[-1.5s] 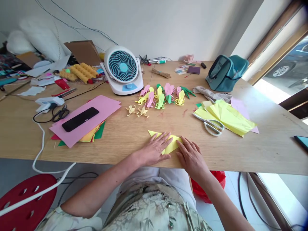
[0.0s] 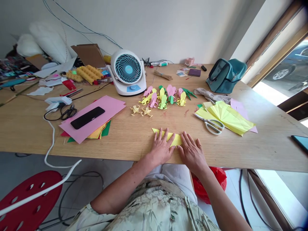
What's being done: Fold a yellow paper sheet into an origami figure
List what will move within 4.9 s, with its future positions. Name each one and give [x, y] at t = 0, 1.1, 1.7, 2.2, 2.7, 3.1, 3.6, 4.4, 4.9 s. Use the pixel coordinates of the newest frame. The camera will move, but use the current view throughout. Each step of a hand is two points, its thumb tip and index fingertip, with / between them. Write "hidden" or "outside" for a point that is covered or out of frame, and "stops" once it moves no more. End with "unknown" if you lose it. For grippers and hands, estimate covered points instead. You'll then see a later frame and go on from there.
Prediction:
folded yellow origami paper: [172, 139] [169, 162] [159, 159] [156, 123] [155, 124] [161, 128] [161, 140] [162, 161] [160, 165]
white-handled scissors: [211, 124] [211, 124] [211, 124] [205, 122] [210, 122] [189, 126] [178, 133] [179, 161] [182, 169]
left hand: [175, 146]/[175, 135] [166, 172]/[173, 154] [152, 159]/[156, 158] [156, 124]/[153, 120] [156, 128]/[152, 123] [163, 131]/[159, 127] [162, 147]/[163, 137] [161, 148]/[161, 148] [163, 152]/[160, 151]
right hand: [179, 146]/[180, 135] [185, 168]/[178, 159] [175, 162]/[170, 154] [208, 124]/[207, 123] [211, 124]/[213, 124] [178, 134]/[180, 130] [165, 143]/[173, 136] [177, 169]/[178, 171] [179, 175]/[179, 171]

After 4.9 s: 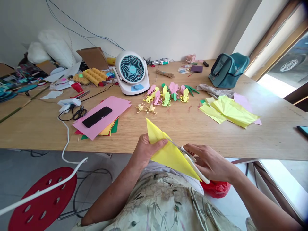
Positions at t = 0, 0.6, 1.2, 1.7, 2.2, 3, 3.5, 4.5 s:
folded yellow origami paper: [167, 153] [166, 155] [167, 157] [167, 157] [168, 157] [146, 122] [150, 123] [173, 131]
white-handled scissors: [188, 156] [187, 157] [186, 156] [186, 156] [186, 155] [213, 121] stops
left hand: [170, 141]/[167, 142] [167, 142]/[164, 143] [170, 145]/[166, 145] [171, 147]/[167, 146] [172, 146]/[168, 147] [149, 114]/[145, 113] [153, 115]/[149, 114] [172, 140]/[175, 134]
right hand: [185, 162]/[185, 159] [186, 164]/[188, 162] [185, 164]/[191, 163] [185, 163]/[191, 162] [185, 161]/[191, 162] [213, 121]/[217, 122] [180, 127]/[177, 125] [178, 129]/[176, 131]

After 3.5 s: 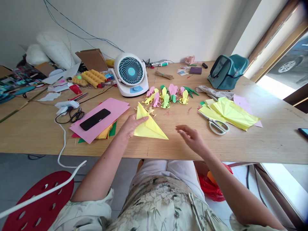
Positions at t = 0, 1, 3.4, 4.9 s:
folded yellow origami paper: [148, 126] [173, 134] [169, 135] [170, 132]
left hand: [151, 118]/[148, 116] [171, 143]/[174, 137] unknown
right hand: [180, 130]/[176, 128] [177, 132]/[175, 134] [175, 144]/[172, 132] [176, 144]/[172, 133]

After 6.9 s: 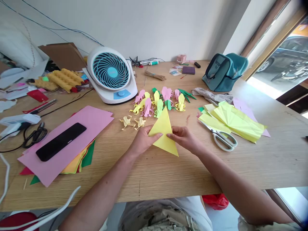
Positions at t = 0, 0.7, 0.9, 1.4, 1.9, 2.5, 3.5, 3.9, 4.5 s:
folded yellow origami paper: [165, 132] [171, 139] [170, 140] [169, 140] [168, 141] [167, 146] [169, 147] [168, 134] [179, 140]
left hand: [164, 134]/[163, 129] [157, 133]/[161, 131] [155, 126]/[162, 129] [163, 133]/[160, 134] [161, 132]/[160, 135] [163, 138]/[160, 142] [164, 133]/[163, 140] [161, 130]/[165, 132] [166, 144]/[170, 142]
right hand: [166, 136]/[167, 138] [174, 129]/[173, 133] [174, 129]/[173, 134] [173, 130]/[167, 126] [171, 131]/[172, 140] [168, 134]/[165, 141] [168, 139]/[169, 137] [171, 132]/[174, 134] [182, 134]/[176, 130]

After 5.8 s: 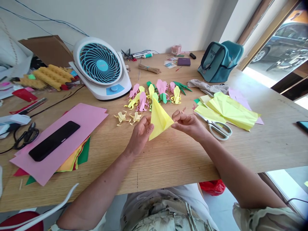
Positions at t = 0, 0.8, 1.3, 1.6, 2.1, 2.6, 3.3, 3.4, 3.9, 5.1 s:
folded yellow origami paper: [159, 119] [157, 125] [158, 126] [164, 134] [176, 142] [177, 141] [175, 141] [176, 142] [175, 144] [175, 151]
left hand: [156, 123]/[158, 118] [160, 129]/[159, 129] [161, 131]/[160, 129] [166, 139]/[167, 137] [169, 145]/[172, 144] [173, 152]/[174, 139] [167, 146]/[173, 143] [169, 148]/[174, 142] [175, 157]/[176, 146] [167, 152]/[170, 151]
right hand: [171, 126]/[171, 125] [168, 134]/[162, 122] [166, 131]/[162, 122] [164, 134]/[162, 125] [168, 136]/[167, 136] [176, 115]/[173, 126] [182, 135]/[181, 128] [185, 135]/[183, 127] [181, 138]/[183, 134] [187, 145]/[189, 131]

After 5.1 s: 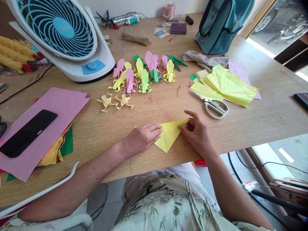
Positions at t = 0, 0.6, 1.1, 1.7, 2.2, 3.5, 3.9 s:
left hand: [159, 135]/[163, 134] [159, 135]/[164, 133] [157, 135]/[163, 132] [157, 135]/[163, 132] [157, 134]/[166, 128] [158, 134]/[164, 128] [157, 134]/[163, 131]
right hand: [180, 127]/[184, 112] [176, 126]/[176, 124] [177, 132]/[168, 130] [173, 140]/[166, 139] [178, 135]/[167, 133] [173, 135]/[168, 135] [174, 140]/[168, 135]

